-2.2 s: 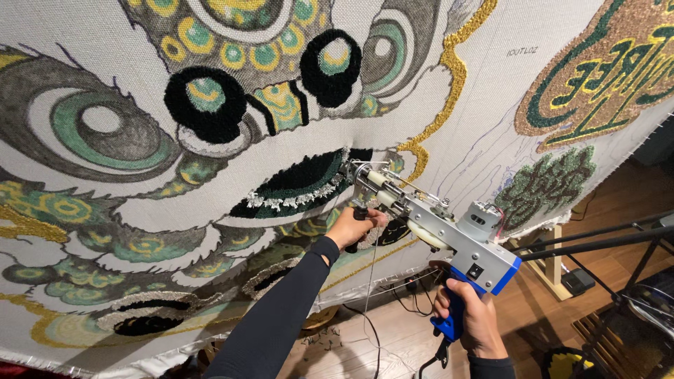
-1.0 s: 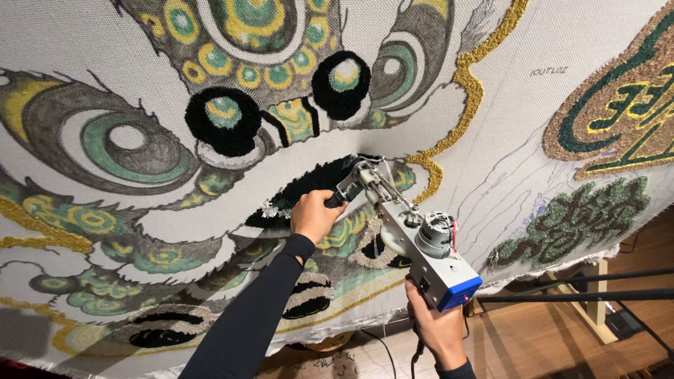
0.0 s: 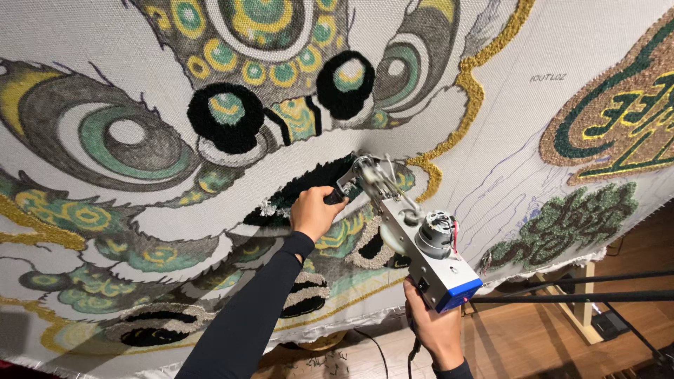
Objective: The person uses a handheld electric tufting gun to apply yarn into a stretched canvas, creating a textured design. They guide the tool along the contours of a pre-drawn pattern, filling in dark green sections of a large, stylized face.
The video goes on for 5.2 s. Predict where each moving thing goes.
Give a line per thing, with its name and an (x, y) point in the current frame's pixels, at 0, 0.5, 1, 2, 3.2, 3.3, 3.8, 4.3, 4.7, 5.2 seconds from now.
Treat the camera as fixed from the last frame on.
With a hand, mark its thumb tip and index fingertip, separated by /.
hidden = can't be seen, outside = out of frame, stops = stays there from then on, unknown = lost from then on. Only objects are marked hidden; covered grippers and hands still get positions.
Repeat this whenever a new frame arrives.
silver and blue tufting gun: (423, 247) (433, 250) (481, 258) (468, 270) (413, 256) (410, 256) (409, 254) stops
white yarn strand: hidden (397, 306) (400, 290) (385, 308) (359, 261) (361, 275) hidden hidden hidden hidden
left hand: (347, 199)/(335, 203) (361, 205)/(352, 205) (408, 231)/(412, 231) (398, 244)/(400, 250) (349, 211)/(335, 210) (341, 206)/(330, 201) (332, 199)/(323, 189) (334, 197)/(324, 184) (334, 193)/(325, 186) (336, 191)/(328, 186)
right hand: (408, 285)/(411, 288) (421, 291)/(423, 295) (489, 311)/(486, 313) (473, 318)/(465, 315) (400, 297)/(406, 297) (395, 296)/(402, 297) (389, 293)/(392, 296) (389, 292)/(394, 289) (388, 291)/(393, 285) (393, 288)/(398, 286)

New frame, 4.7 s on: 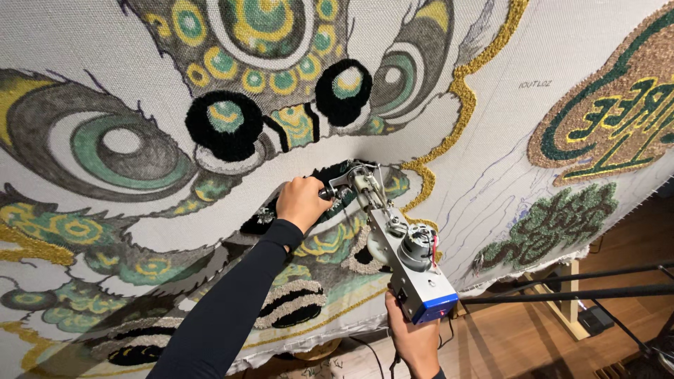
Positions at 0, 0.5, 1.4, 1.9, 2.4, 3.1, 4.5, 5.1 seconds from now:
silver and blue tufting gun: (405, 256) (409, 255) (452, 260) (498, 272) (462, 254) (448, 174) (336, 251) (372, 258)
white yarn strand: hidden hidden (382, 309) (400, 313) (377, 325) (342, 307) (477, 171) (313, 322)
left hand: (331, 200)/(321, 193) (332, 198)/(324, 193) (390, 231)/(390, 224) (418, 244)/(422, 245) (380, 264)/(384, 251) (340, 213)/(351, 207) (264, 266)/(261, 274) (291, 265)/(292, 262)
right hand: (389, 298)/(394, 292) (393, 295)/(398, 292) (460, 312)/(448, 309) (524, 334)/(508, 339) (553, 307)/(480, 290) (339, 336)/(345, 321) (480, 163)/(468, 161) (426, 307)/(409, 292)

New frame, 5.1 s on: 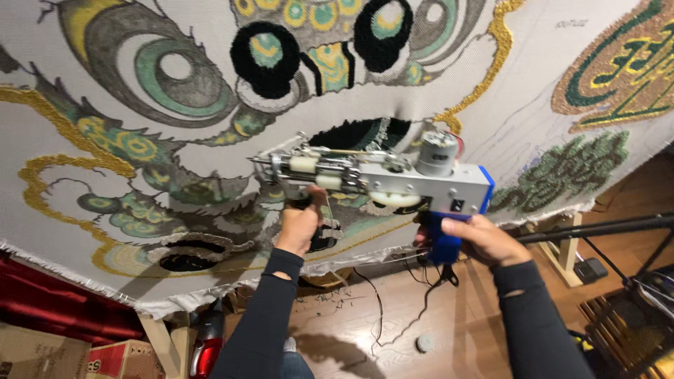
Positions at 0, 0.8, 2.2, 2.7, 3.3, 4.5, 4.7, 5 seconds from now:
silver and blue tufting gun: (398, 187) (405, 178) (371, 227) (366, 234) stops
white yarn strand: (339, 244) (341, 262) (301, 278) stops
left hand: (321, 193)/(321, 192) (340, 193)/(339, 187) (307, 236)/(316, 229) (312, 222)/(315, 219) stops
right hand: (448, 227)/(431, 219) (438, 194)/(423, 207) (397, 256)/(382, 259) (371, 273)/(366, 272) (364, 270)/(358, 268) (369, 273)/(365, 274) stops

